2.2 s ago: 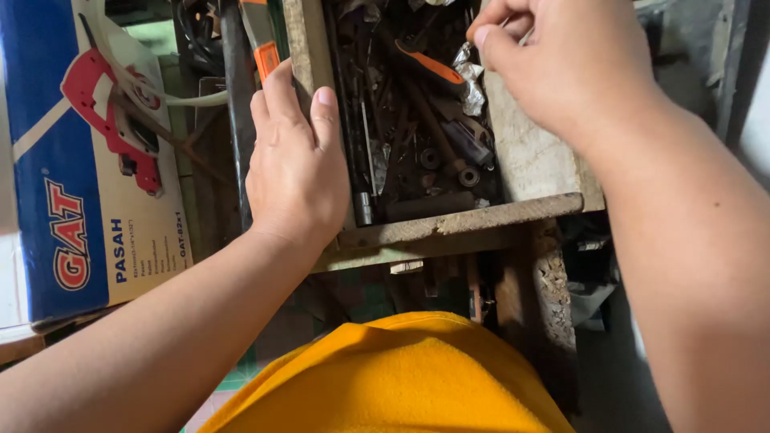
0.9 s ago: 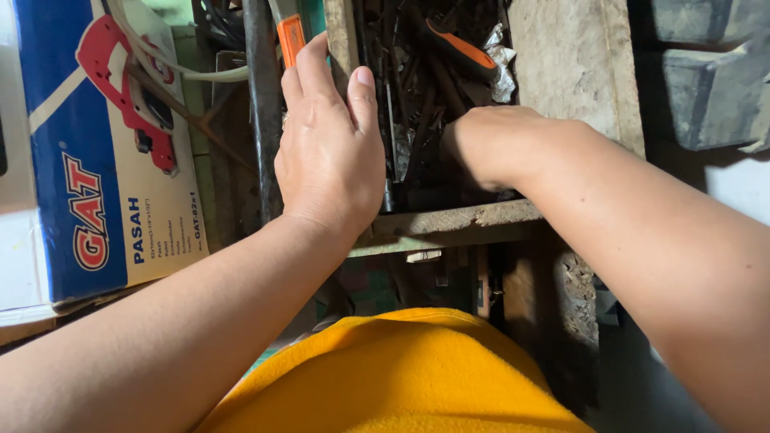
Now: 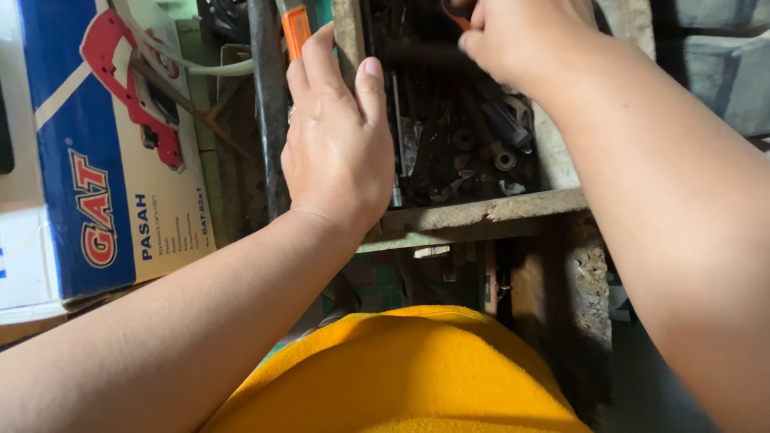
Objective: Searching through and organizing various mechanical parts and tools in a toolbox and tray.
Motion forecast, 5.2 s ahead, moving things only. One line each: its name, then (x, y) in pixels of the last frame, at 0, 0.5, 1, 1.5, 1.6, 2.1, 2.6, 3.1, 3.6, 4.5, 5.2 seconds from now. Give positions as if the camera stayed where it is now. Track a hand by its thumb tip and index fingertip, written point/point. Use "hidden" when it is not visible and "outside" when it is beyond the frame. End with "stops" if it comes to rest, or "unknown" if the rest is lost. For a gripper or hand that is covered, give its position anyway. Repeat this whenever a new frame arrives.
thick dark metal rod: (427, 57) (426, 110) (426, 110) (426, 110) (426, 110) (426, 110) (426, 110) (405, 84) hidden hidden hidden
left hand: (371, 66)/(328, 28) (370, 71)/(334, 37) (372, 73)/(333, 37) (371, 77)/(330, 42) (372, 76)/(328, 42) (372, 82)/(326, 46) (369, 82)/(323, 47) (371, 80)/(328, 45) (368, 87)/(323, 49) stops
right hand: (468, 44)/(476, 42) (479, 163)/(457, 158) (479, 169)/(449, 157) (463, 178)/(446, 169) (457, 179)/(450, 175) (450, 183)/(449, 181) (455, 181)/(453, 181) (432, 124)/(433, 111) (444, 110)/(444, 114) (395, 87)/(394, 80) (396, 89)/(396, 73)

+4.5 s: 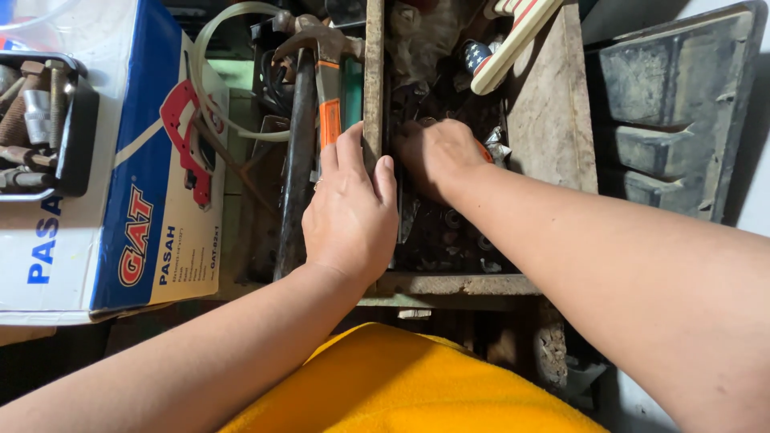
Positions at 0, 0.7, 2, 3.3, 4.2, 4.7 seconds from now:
right hand: (408, 157)/(407, 151) (409, 159)/(410, 146) (414, 155)/(405, 141) (437, 154)/(446, 136) (442, 143)/(453, 131) (427, 135)/(442, 131)

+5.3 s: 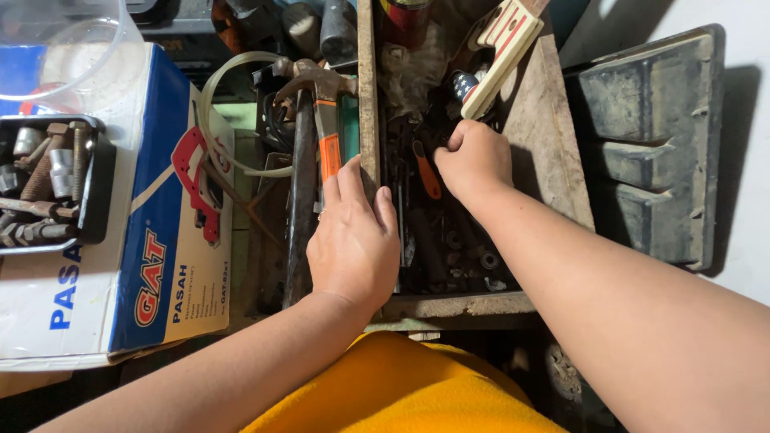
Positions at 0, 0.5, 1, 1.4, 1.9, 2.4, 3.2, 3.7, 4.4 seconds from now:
right hand: (440, 153)/(450, 157) (446, 159)/(453, 159) (462, 169)/(471, 170) (456, 145)/(465, 148) (451, 126)/(459, 133) (482, 123)/(489, 135) (419, 191)/(430, 197) (400, 203)/(421, 197) (401, 232)/(417, 208)

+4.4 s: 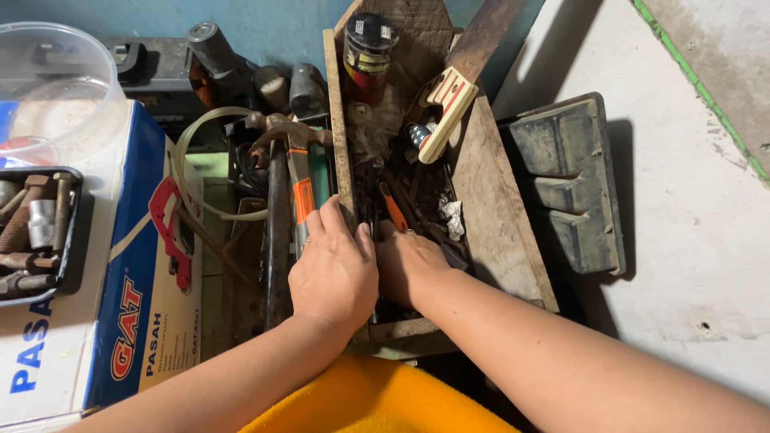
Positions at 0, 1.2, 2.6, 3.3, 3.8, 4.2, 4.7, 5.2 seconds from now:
left hand: (364, 228)/(332, 200) (363, 230)/(334, 204) (364, 227)/(335, 206) (366, 230)/(337, 212) (365, 230)/(336, 208) (365, 229)/(337, 204) (366, 231)/(340, 207) (371, 233)/(342, 213)
right hand: (370, 259)/(383, 238) (367, 256)/(370, 248) (373, 273)/(373, 244) (410, 267)/(404, 225) (407, 235)/(407, 228) (386, 218)/(385, 208) (415, 226)/(412, 225) (403, 245)/(411, 245)

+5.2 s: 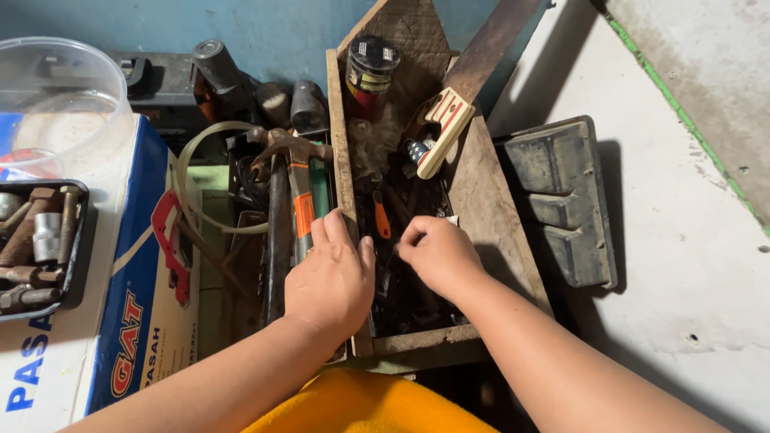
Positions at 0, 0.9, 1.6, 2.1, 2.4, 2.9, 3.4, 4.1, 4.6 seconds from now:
small rusty ring nut: hidden (119, 152) outside outside (18, 261) (27, 259) (38, 247) (11, 262) hidden
left hand: (367, 242)/(338, 222) (244, 230)/(263, 233) (163, 289)/(196, 280) (149, 299)/(191, 293) (143, 299)/(187, 293) (139, 298)/(178, 296) (144, 294)/(185, 291) (257, 284)/(276, 296) (362, 208)/(339, 190)
right hand: (398, 254)/(406, 253) (159, 157)/(180, 169) outside outside/(13, 247) (62, 256)/(82, 253) (70, 253)/(104, 243) (70, 234)/(98, 223) (214, 233)/(225, 242) (418, 227)/(423, 236)

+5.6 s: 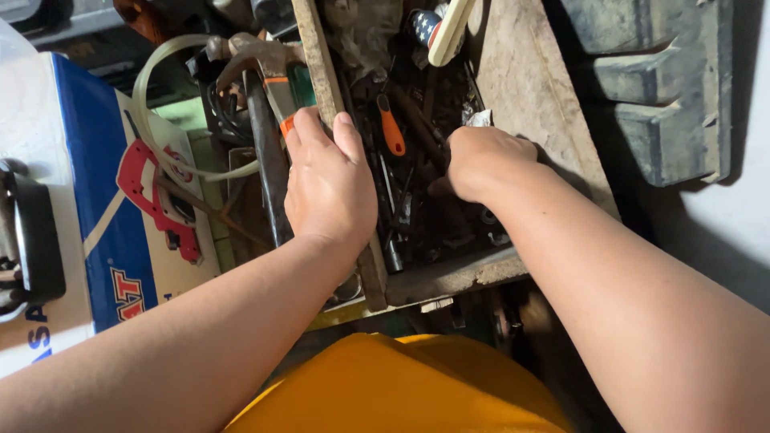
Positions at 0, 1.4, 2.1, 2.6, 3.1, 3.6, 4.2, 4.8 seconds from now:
orange and black handled tool: (392, 127) (392, 127) (392, 127) (392, 127) (410, 103) (430, 77) (373, 95) (396, 52)
left hand: (344, 118)/(328, 123) (347, 121)/(327, 122) (345, 118)/(328, 121) (345, 119)/(326, 121) (345, 119)/(322, 121) (347, 122)/(329, 132) (350, 123)/(343, 133) (365, 149)/(351, 155)
right hand: (460, 183)/(466, 176) (406, 159)/(397, 155) (446, 117)/(454, 104) (424, 137)/(434, 135) (392, 143)/(391, 126) (423, 85)/(437, 66) (381, 98)/(387, 93) (403, 56)/(394, 64)

